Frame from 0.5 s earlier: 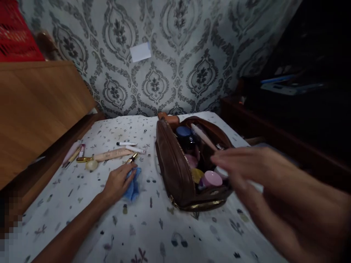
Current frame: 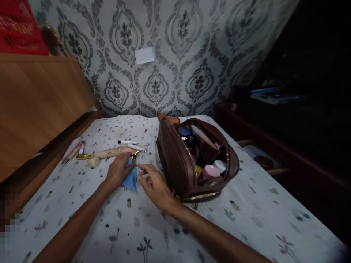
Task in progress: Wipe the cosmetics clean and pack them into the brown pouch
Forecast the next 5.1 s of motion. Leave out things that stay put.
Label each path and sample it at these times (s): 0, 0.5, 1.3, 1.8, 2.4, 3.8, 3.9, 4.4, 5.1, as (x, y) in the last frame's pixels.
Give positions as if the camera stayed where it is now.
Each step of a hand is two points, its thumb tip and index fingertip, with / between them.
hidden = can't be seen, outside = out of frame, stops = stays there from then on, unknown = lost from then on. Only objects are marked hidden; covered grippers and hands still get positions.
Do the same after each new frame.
blue cleaning cloth: (130, 178) (131, 185) (133, 185) (131, 187) (130, 190) (130, 184) (130, 183) (129, 181) (128, 178)
black and gold lipstick: (134, 156) (138, 170) (141, 171) (142, 170) (141, 171) (139, 167) stops
left hand: (134, 162)/(132, 155) (138, 175)/(138, 167) (141, 168)/(138, 171) (142, 173)/(142, 171) (141, 176)/(140, 168) (137, 168)/(133, 166) (136, 168)/(133, 165) (134, 167)/(131, 164) (128, 168)/(129, 163)
right hand: (138, 176)/(136, 169) (143, 164)/(146, 166) (142, 164)/(147, 169) (142, 164)/(146, 169) (140, 165)/(144, 169) (143, 174)/(140, 166) (143, 176)/(139, 165) (142, 176)/(137, 164) (139, 180)/(133, 170)

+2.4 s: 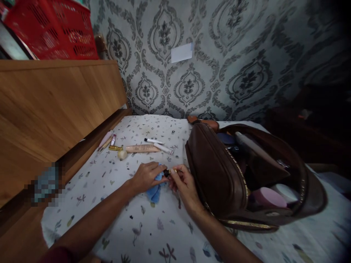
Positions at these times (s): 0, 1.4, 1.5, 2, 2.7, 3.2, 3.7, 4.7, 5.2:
blue cleaning cloth: (155, 190) (156, 184) (155, 183) (154, 181) (153, 178) (146, 173) (128, 163) hidden hidden
black and gold lipstick: (168, 173) (166, 169) (166, 169) (164, 166) (164, 167) (163, 165) (166, 165) stops
small round yellowish jar: (122, 154) (122, 154) (122, 154) (122, 154) (122, 154) (122, 154) hidden hidden (145, 179)
left hand: (168, 179)/(166, 170) (164, 170)/(159, 166) (164, 169)/(159, 165) (160, 168)/(157, 164) (154, 167)/(155, 162) (144, 155)/(146, 152) (129, 151)/(127, 153) unknown
right hand: (170, 168)/(172, 173) (169, 177)/(167, 169) (169, 179)/(167, 167) (170, 180)/(165, 166) (164, 182)/(159, 171) (168, 179)/(162, 173) (168, 180)/(162, 176) (162, 175)/(171, 192) (162, 183)/(157, 175)

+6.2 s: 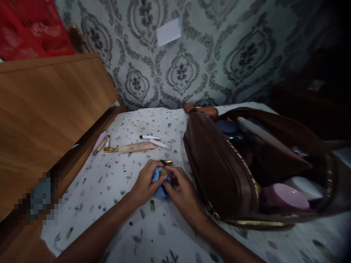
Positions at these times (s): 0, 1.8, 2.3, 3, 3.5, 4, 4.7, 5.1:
blue cleaning cloth: (160, 184) hidden hidden (133, 170) (144, 181) (159, 196) (152, 205) (159, 198)
small round yellowish jar: (164, 175) (163, 170) (163, 168) (164, 166) hidden hidden hidden hidden
pink tube with silver cap: (99, 142) (99, 142) (99, 142) (149, 151) (165, 165) (158, 161) (151, 170) (166, 157)
right hand: (166, 181)/(163, 169) (168, 184)/(162, 173) (167, 184)/(162, 172) (167, 175)/(164, 167) (171, 169)/(172, 164) (155, 186)/(158, 168) (153, 197)/(153, 170) (162, 177)/(167, 158)

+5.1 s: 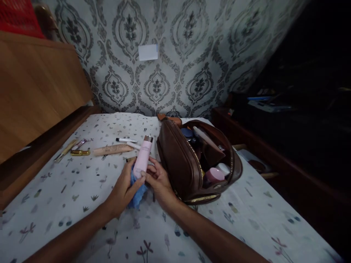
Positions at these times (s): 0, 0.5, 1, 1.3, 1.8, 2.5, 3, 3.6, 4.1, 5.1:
blue cleaning cloth: (138, 191) (131, 196) (117, 188) (112, 189) (112, 187) (118, 184) (125, 202) (121, 207) (124, 195) (124, 166)
pink tube with silver cap: (143, 157) (146, 167) (132, 195) (130, 196) (132, 191) (134, 188) (130, 180) (126, 173) (137, 178) (160, 152)
left hand: (142, 174)/(139, 159) (139, 175)/(141, 166) (123, 161)/(131, 163) (124, 162)/(122, 171) (121, 156)/(128, 161) (119, 154)/(124, 153) (133, 169)/(130, 166) (134, 172)/(136, 167) (141, 183)/(134, 180) (139, 125)/(127, 139)
right hand: (141, 172)/(145, 157) (147, 164)/(146, 159) (134, 184)/(128, 188) (129, 192)/(128, 187) (131, 185)/(132, 181) (134, 178)/(132, 179) (130, 184)/(136, 181) (126, 191)/(133, 179) (139, 174)/(140, 170) (183, 179)/(185, 170)

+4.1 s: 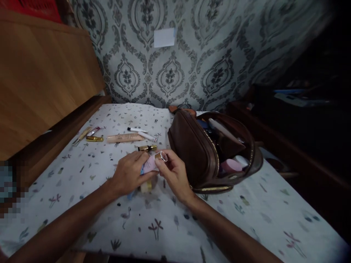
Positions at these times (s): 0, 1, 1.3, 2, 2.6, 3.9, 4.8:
blue cleaning cloth: (139, 178) (148, 147) (246, 139) (209, 161) (205, 161) (146, 176) (136, 161)
pink tube with silver cap: (154, 162) (178, 135) (262, 123) (255, 130) (214, 134) (210, 134) (210, 134)
left hand: (156, 168)/(149, 165) (165, 107)/(150, 122) (320, 105)/(246, 123) (199, 156)/(231, 152) (193, 158)/(230, 151) (154, 169)/(155, 165) (140, 144)/(140, 146)
right hand: (156, 159)/(156, 156) (205, 164)/(208, 155) (248, 138)/(247, 133) (263, 127)/(265, 133) (223, 132)/(214, 131) unknown

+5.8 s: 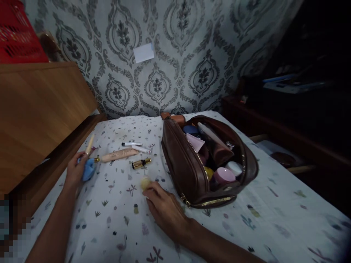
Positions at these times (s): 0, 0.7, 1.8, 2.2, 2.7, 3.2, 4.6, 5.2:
blue cleaning cloth: (88, 169) (126, 193) (121, 200) (121, 200) (121, 197) (120, 199) (146, 219) (186, 241)
small round yellowish jar: (145, 184) hidden (142, 174) (142, 174) (142, 174) (142, 174) hidden hidden
slim cream tube with silver cap: (89, 147) (157, 177) (152, 180) (155, 182) (152, 182) (148, 185) (143, 183) (196, 205)
left hand: (93, 152)/(93, 152) (141, 185)/(143, 177) (133, 172)/(135, 184) (134, 176)/(138, 182) (130, 170)/(135, 175) (126, 167)/(132, 175) (149, 179)/(150, 185) (178, 188)/(179, 188)
right hand: (152, 199)/(142, 198) (156, 177)/(153, 175) (149, 182)/(150, 178) (150, 183)/(152, 179) unknown

